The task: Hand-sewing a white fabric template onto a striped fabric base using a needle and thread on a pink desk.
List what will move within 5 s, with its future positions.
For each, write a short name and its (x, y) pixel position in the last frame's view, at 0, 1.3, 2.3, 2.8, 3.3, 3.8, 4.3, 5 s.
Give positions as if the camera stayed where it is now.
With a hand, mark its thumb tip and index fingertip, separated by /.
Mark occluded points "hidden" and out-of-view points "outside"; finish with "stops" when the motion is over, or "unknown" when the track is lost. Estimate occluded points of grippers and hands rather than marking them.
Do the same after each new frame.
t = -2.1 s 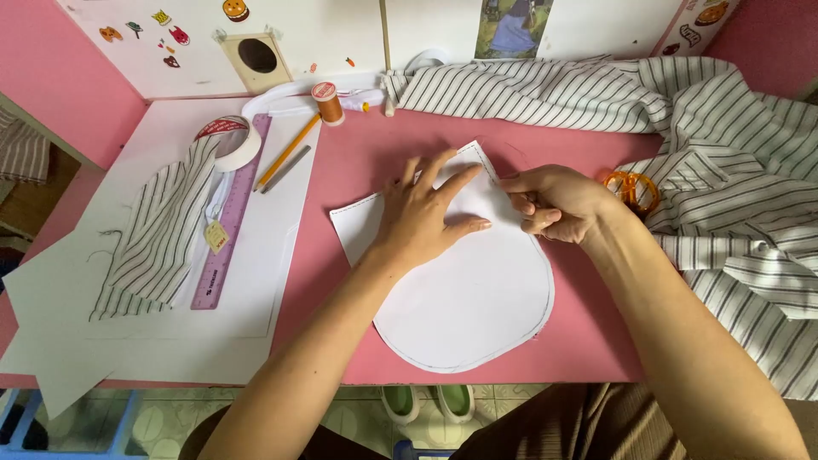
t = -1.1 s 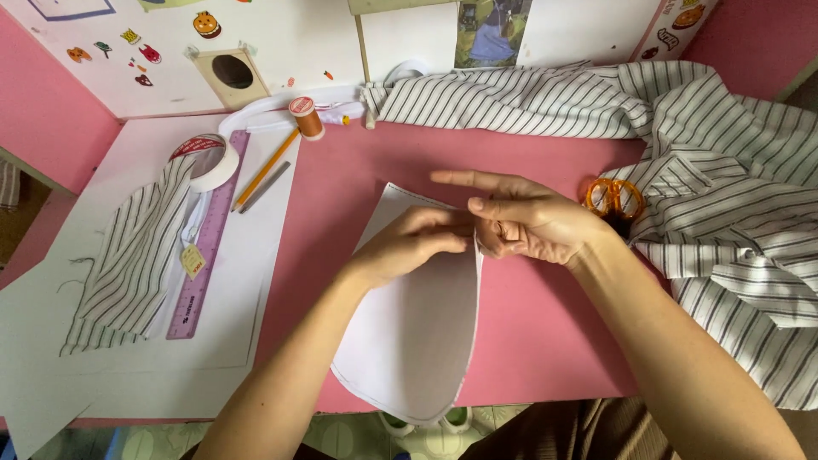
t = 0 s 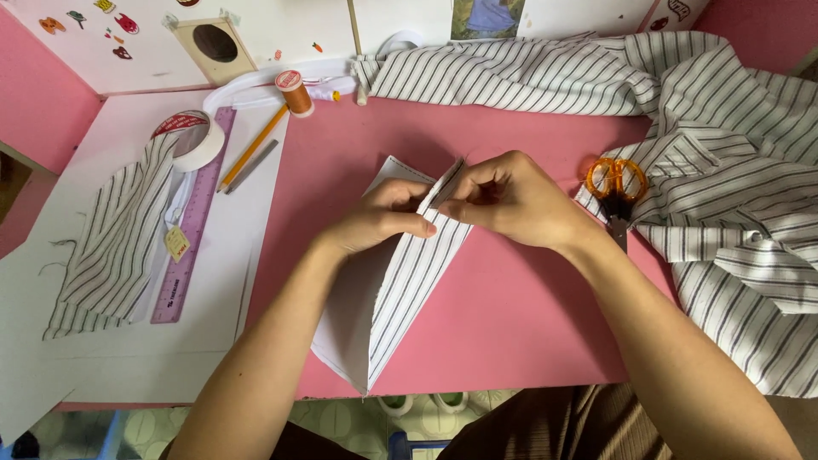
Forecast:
white template with striped fabric backing: (391, 279) (385, 275) (390, 276) (401, 273) (427, 259) (426, 259) (418, 263) (415, 265)
sewing needle with orange thread: (437, 208) (437, 205) (427, 200) (456, 187) (456, 174) (452, 174) stops
left hand: (437, 229)/(445, 221) (435, 237)/(458, 195) (450, 230)/(455, 206) (460, 221)/(471, 184) (462, 196)/(448, 164) (458, 189)/(442, 172) (451, 193)/(444, 173) (438, 186)/(433, 182)
right hand: (439, 209)/(444, 218) (439, 206)/(444, 215) (427, 193)/(436, 208) (458, 155)/(435, 153) (466, 153)/(461, 140) (465, 155)/(459, 146) (458, 160)/(450, 151) (454, 166)/(487, 147)

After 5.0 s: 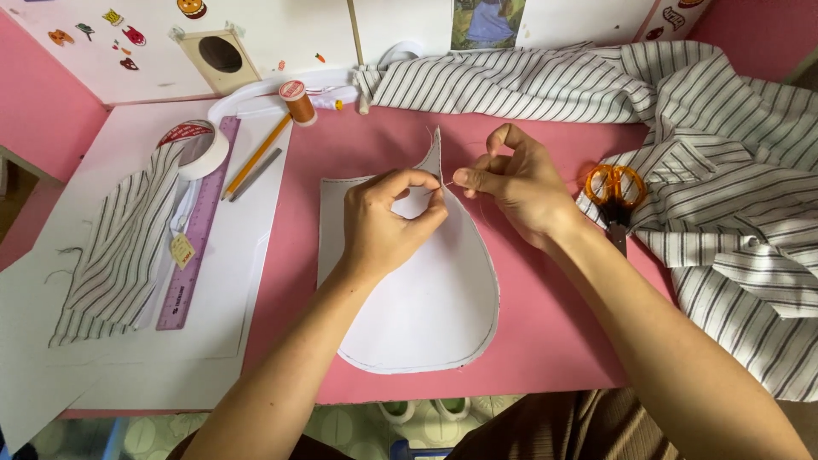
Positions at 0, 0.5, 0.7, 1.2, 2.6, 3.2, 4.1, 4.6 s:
white template with striped fabric backing: (417, 271) (414, 272) (404, 300) (457, 269) (468, 239) (455, 218) (457, 204) (479, 240)
sewing needle with orange thread: (449, 184) (454, 205) (454, 242) (430, 175) (436, 182) (644, 76) (586, 95) (428, 177)
left hand: (439, 193)/(434, 188) (412, 174)/(406, 109) (449, 224)/(446, 139) (418, 174)/(415, 166) (426, 174)/(432, 170) (387, 156)/(383, 151) (386, 148)/(382, 144) (414, 167)/(412, 171)
right hand: (455, 173)/(487, 154) (468, 187)/(493, 176) (455, 219)/(481, 196) (438, 190)/(443, 172) (454, 181)/(448, 190) (650, 70)/(651, 66) (588, 102)/(596, 101) (436, 181)/(438, 186)

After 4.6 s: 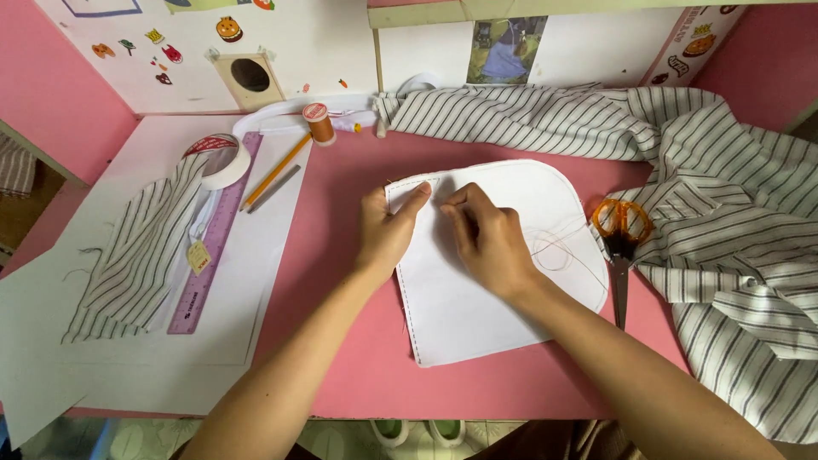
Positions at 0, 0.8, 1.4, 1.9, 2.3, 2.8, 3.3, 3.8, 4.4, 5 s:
white template with striped fabric backing: (486, 266) (488, 278) (490, 277) (492, 279) (492, 279) (481, 264) (495, 286) (490, 305) (436, 307) (454, 351)
sewing needle with orange thread: (440, 202) (450, 194) (449, 194) (449, 194) (453, 200) (448, 201) (460, 201) (498, 183) (658, 131) (471, 188)
left hand: (426, 191)/(424, 195) (438, 199)/(432, 196) (437, 200)/(433, 199) (437, 200)/(433, 198) (441, 217)/(441, 215) (431, 203)/(433, 203) (451, 217)/(453, 217) (445, 221)/(442, 213) (382, 210)/(375, 206) (443, 250)/(439, 235)
right hand: (447, 207)/(449, 211) (462, 196)/(461, 201) (461, 197)/(460, 203) (459, 198)/(458, 204) (460, 199)/(462, 203) (462, 199)/(454, 220) (463, 195)/(471, 189) (532, 167)/(517, 176) (663, 131)/(654, 140) (476, 186)/(472, 184)

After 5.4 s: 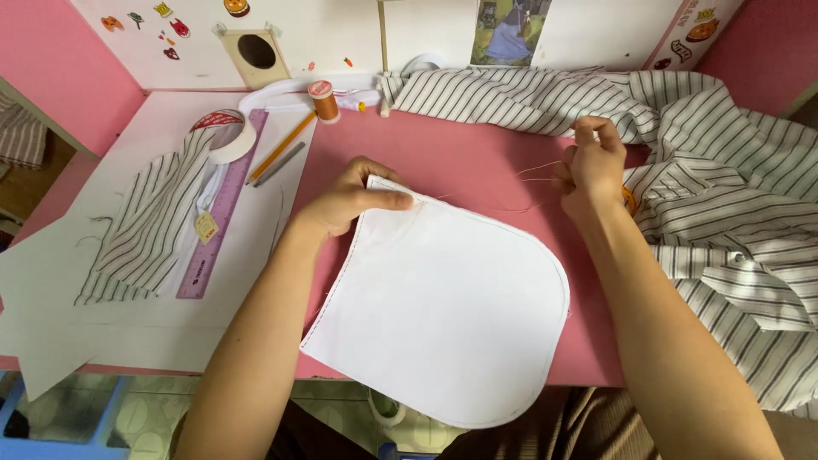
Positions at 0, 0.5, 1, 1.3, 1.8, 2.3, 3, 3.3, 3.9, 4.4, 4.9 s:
white template with striped fabric backing: (440, 304) (376, 283) (372, 289) (432, 257) (457, 268) (458, 265) (462, 261) (461, 262) (495, 272) (443, 256) (463, 243)
sewing needle with orange thread: (575, 128) (637, 124) (655, 130) (640, 136) (547, 125) (452, 174) (449, 175) (449, 175) (457, 179) (505, 138) (558, 133)
left hand: (410, 202)/(402, 190) (293, 136)/(297, 141) (287, 138)/(286, 149) (357, 144)/(350, 135) (424, 170)/(421, 167) (429, 173)/(421, 154) (434, 173)/(431, 157) (435, 172)/(433, 158) (444, 184)/(456, 176) (408, 165)/(417, 161) (421, 177)/(408, 169)
right hand: (584, 122)/(577, 125) (646, 119)/(637, 126) (647, 142)/(660, 136) (646, 135)/(640, 139) (551, 122)/(546, 134) (465, 181)/(464, 182) (461, 181)/(465, 185) (460, 181)/(464, 185) (466, 186)/(466, 187) (509, 143)/(507, 143) (554, 140)/(557, 134)

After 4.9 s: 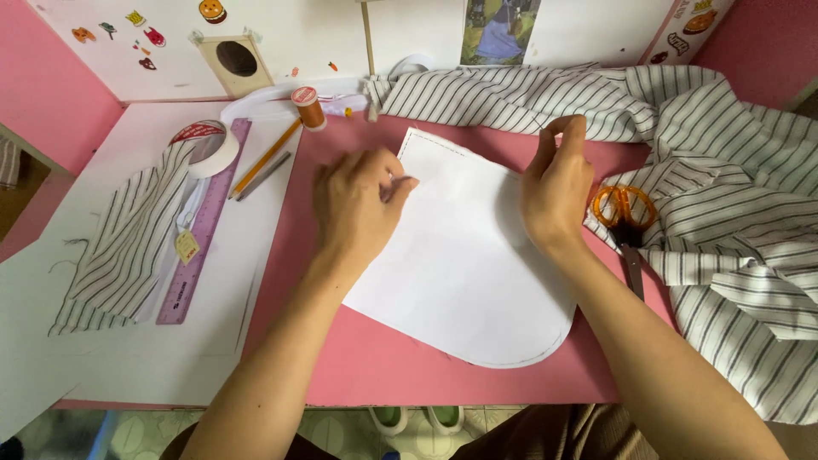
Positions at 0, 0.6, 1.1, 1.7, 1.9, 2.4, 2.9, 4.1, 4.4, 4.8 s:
white template with striped fabric backing: (458, 250) (375, 266) (380, 279) (380, 280) (381, 280) (377, 285) (398, 278) (399, 270) (401, 267) (414, 286)
sewing needle with orange thread: (552, 132) (449, 169) (433, 203) (430, 202) (430, 202) (440, 197) (444, 190) (447, 183) (441, 188) (435, 201)
left hand: (412, 184)/(397, 175) (429, 181)/(438, 191) (419, 196)/(450, 170) (417, 199)/(449, 170) (420, 196)/(452, 168) (426, 209)/(446, 176) (449, 203)/(440, 160) (428, 186)/(434, 182) (432, 190)/(436, 185) (440, 221)/(446, 142)
right hand: (549, 139)/(551, 133) (460, 176)/(461, 187) (433, 208)/(443, 217) (434, 208)/(440, 217) (435, 207)/(441, 216) (440, 199)/(447, 204) (451, 185)/(449, 197) (457, 180)/(451, 184) (443, 207)/(442, 180) (441, 201)/(434, 196)

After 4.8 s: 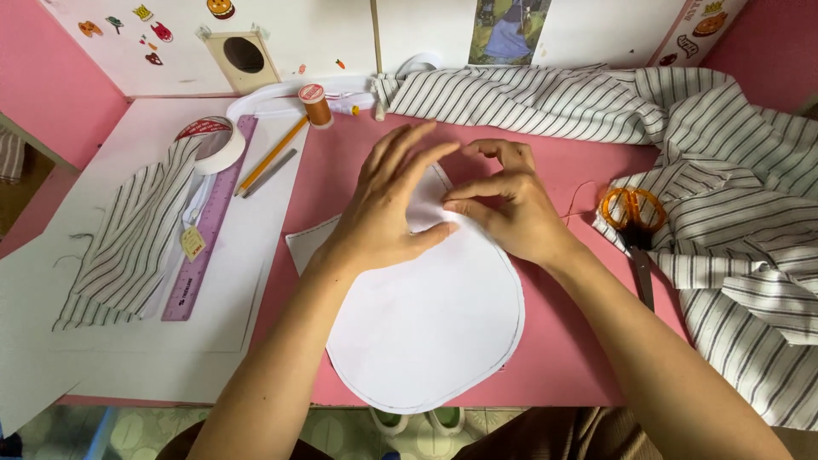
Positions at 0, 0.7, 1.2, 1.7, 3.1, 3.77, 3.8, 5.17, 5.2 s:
white template with striped fabric backing: (422, 289) (431, 291) (451, 295) (420, 221) (412, 203) (443, 202) (446, 202) (485, 266) (485, 266)
sewing needle with orange thread: (444, 203) (430, 208) (441, 204) (469, 215) (486, 198) (431, 269) (431, 277) (448, 181) (448, 181)
left hand: (448, 224)/(457, 145) (419, 205)/(416, 197) (435, 198)/(386, 212) (357, 165)/(338, 183) (342, 152)/(326, 166) (392, 153)/(364, 143) (395, 158)/(368, 147) (441, 191)/(434, 176) (441, 191)/(434, 175)
right hand: (449, 203)/(443, 198) (438, 218)/(437, 219) (444, 208)/(445, 214) (476, 215)/(482, 226) (497, 184)/(493, 193) (437, 285)/(443, 290) (437, 294)/(441, 298) (455, 191)/(445, 192) (455, 191)/(446, 191)

